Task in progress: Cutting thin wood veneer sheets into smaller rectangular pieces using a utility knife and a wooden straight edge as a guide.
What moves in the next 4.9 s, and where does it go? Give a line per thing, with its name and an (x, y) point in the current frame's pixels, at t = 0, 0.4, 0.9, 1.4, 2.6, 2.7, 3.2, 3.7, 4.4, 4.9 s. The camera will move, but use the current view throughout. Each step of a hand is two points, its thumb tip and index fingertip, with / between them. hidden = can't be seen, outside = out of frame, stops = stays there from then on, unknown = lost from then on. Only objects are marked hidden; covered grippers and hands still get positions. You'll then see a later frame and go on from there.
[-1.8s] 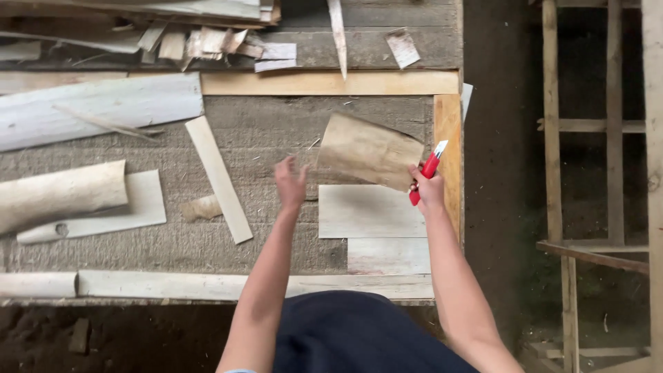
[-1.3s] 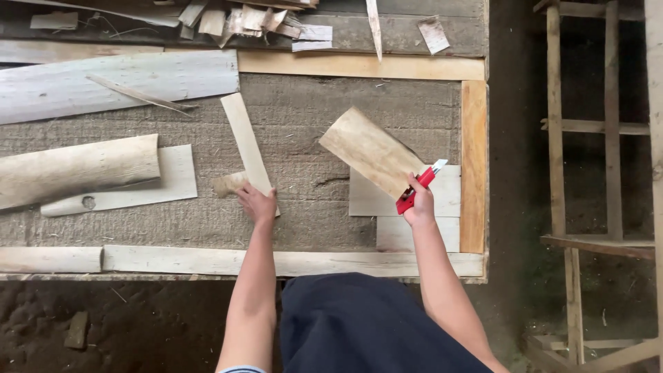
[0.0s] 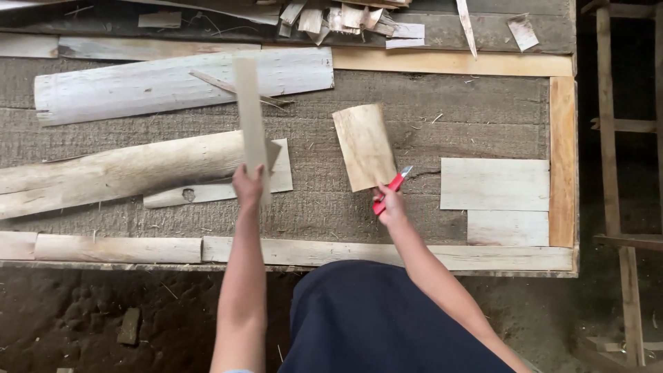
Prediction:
tan rectangular veneer piece: (365, 147) (355, 151) (351, 146) (353, 148) (353, 150) (353, 151) (352, 147) stops
red utility knife: (392, 189) (377, 198) (388, 154) (378, 117) (375, 111) (374, 113) (374, 123) (373, 138) (374, 174) (382, 204)
pale wooden straight edge: (251, 130) (224, 144) (224, 137) stops
small brown veneer scrap: (269, 156) (259, 156) (244, 155) stops
left hand: (268, 166)/(252, 166) (263, 157)/(250, 144) (354, 161)/(363, 136) (361, 165)/(365, 136) (359, 169)/(364, 140) (358, 169)/(364, 140) (358, 162)/(365, 136) (355, 155)/(365, 135) (359, 166)/(365, 135) (360, 162)/(359, 130)
right hand: (377, 181)/(386, 179) (370, 189)/(369, 195) (372, 154)/(380, 162) (368, 127)/(377, 131) (363, 123)/(375, 124) (364, 123)/(376, 124) (364, 131)/(373, 134) (365, 150)/(373, 151) (367, 187)/(373, 188) (370, 212)/(377, 219)

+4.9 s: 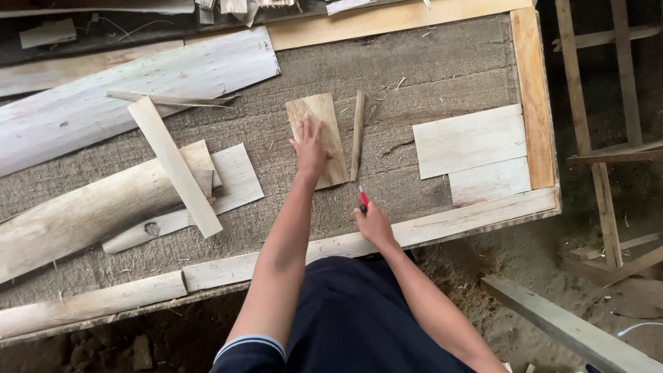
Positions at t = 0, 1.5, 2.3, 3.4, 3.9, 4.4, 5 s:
tan rectangular veneer piece: (317, 141) (315, 144) (297, 136) (305, 145) (313, 153) stops
red utility knife: (363, 199) (364, 162) (360, 150) (339, 187) (366, 173) (355, 164) (330, 122)
narrow curled brown veneer strip: (357, 135) (357, 135) (351, 122) (229, 167) stops
left hand: (331, 157)/(322, 124) (286, 124)/(291, 119) (317, 188)/(305, 159) (302, 149)/(317, 147) (303, 156)/(292, 149) (324, 172)/(314, 137) (325, 172)/(313, 138)
right hand: (353, 211)/(361, 214) (341, 168)/(354, 168) (341, 169)/(351, 167) (325, 194)/(331, 192) (348, 177)/(353, 175) (346, 175)/(351, 178) (326, 136)/(335, 133)

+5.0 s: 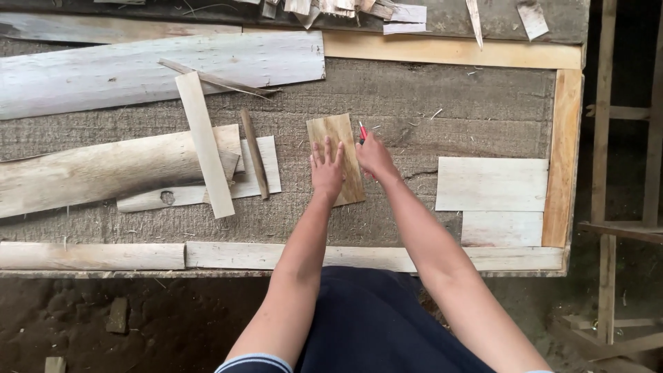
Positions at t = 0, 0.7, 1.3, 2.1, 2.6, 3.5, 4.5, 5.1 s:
red utility knife: (363, 134) (354, 126) (359, 156) (363, 177) (365, 189) (379, 224) (370, 213) (377, 198)
left hand: (345, 179)/(341, 145) (346, 180)/(343, 145) (344, 179)/(343, 144) (344, 179)/(345, 151) (348, 185)/(346, 151) (345, 182)/(362, 158) (336, 174)/(356, 160) (341, 153)/(340, 143)
right hand: (356, 145)/(365, 145) (348, 143)/(357, 139) (356, 169)/(364, 163) (359, 190)/(367, 186) (361, 205)/(367, 200) (370, 229)/(374, 235) (357, 215)/(362, 212) (362, 191)/(371, 194)

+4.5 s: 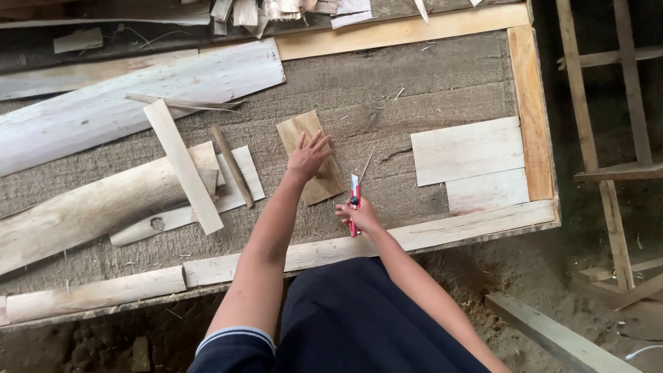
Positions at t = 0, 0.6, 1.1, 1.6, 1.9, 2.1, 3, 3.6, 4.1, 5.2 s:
tan rectangular veneer piece: (312, 157) (316, 150) (328, 150) (319, 156) stops
red utility knife: (354, 202) (358, 186) (354, 199) (357, 184) (357, 182) (364, 172) (334, 118) (334, 118) (333, 121) (340, 161)
left hand: (315, 171)/(332, 154) (314, 150)/(311, 140) (313, 137)/(311, 134) (327, 167)/(316, 134) (334, 179)/(331, 136) stops
right hand: (342, 206)/(346, 202) (342, 183)/(352, 184) (342, 191)/(342, 193) (345, 188)/(350, 184) (348, 188)/(351, 184) (354, 179)/(358, 176) (326, 134)/(337, 137) (328, 134)/(337, 136) (328, 136)/(336, 138) (331, 175)/(340, 174)

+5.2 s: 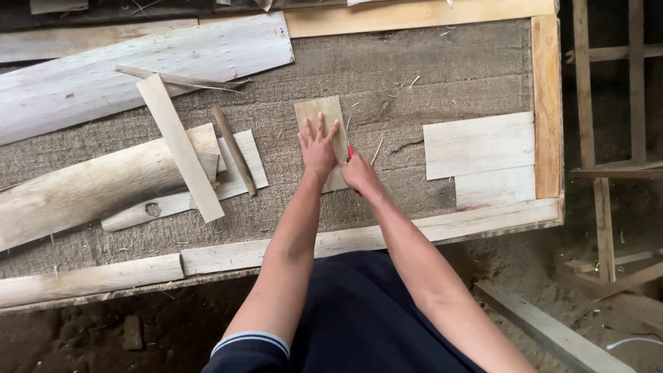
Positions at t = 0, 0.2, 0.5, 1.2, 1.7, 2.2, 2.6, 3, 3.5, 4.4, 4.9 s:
tan rectangular veneer piece: (323, 144) (323, 144) (323, 143) (325, 143) (327, 146) (340, 151) (334, 146) (389, 145) (482, 111) (498, 88) (482, 64)
red utility knife: (350, 152) (353, 162) (355, 171) (364, 202) (373, 200) (381, 186) (389, 190) (446, 165) (548, 115) (554, 84) (563, 77)
left hand: (338, 164)/(337, 123) (338, 165)/(338, 123) (340, 164)/(339, 122) (341, 165)/(337, 121) (321, 167)/(303, 148) (317, 164)/(319, 157) (327, 154)/(330, 149) (341, 140)/(357, 133) (430, 118)/(422, 104) (455, 99)/(447, 87) (458, 85)/(442, 80)
right hand: (340, 167)/(349, 166) (341, 177)/(349, 176) (348, 185)/(354, 183) (356, 212)/(362, 219) (366, 202)/(367, 205) (361, 187)/(370, 186) (377, 178)/(375, 186) (428, 161)/(434, 163) (531, 112)/(537, 114) (546, 87)/(545, 83) (544, 72)/(546, 75)

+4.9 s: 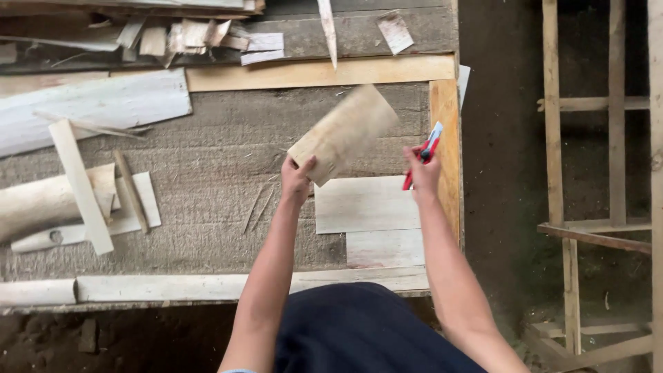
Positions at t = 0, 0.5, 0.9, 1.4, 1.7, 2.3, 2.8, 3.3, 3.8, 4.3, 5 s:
tan rectangular veneer piece: (344, 135) (324, 169) (323, 199) (250, 201) (206, 191) (214, 187) (218, 185) stops
red utility knife: (426, 153) (345, 198) (341, 226) (278, 219) (242, 202) (232, 188) (218, 156) (215, 165) (213, 181) (227, 188) (227, 199)
thin wood sliver: (263, 207) (263, 207) (254, 207) (176, 184) (150, 191) (85, 207) stops
thin curved wood sliver: (253, 206) (253, 206) (259, 199) (181, 179) hidden hidden hidden hidden hidden hidden hidden
left hand: (316, 155)/(307, 147) (269, 219)/(251, 210) (254, 217)/(250, 214) (188, 208)/(187, 206) (125, 214)/(100, 209) (220, 213)/(219, 174) (225, 212)/(224, 173) (226, 213)/(224, 173) (228, 210)/(226, 172) stops
right hand: (405, 147)/(412, 149) (327, 192)/(339, 194) (321, 221)/(334, 223) (259, 220)/(275, 216) (223, 207)/(235, 200) (222, 191)/(234, 192) (205, 170)/(224, 172) (202, 179)/(221, 178) (201, 198)/(221, 191) (216, 200)/(232, 198) (216, 212)/(231, 210)

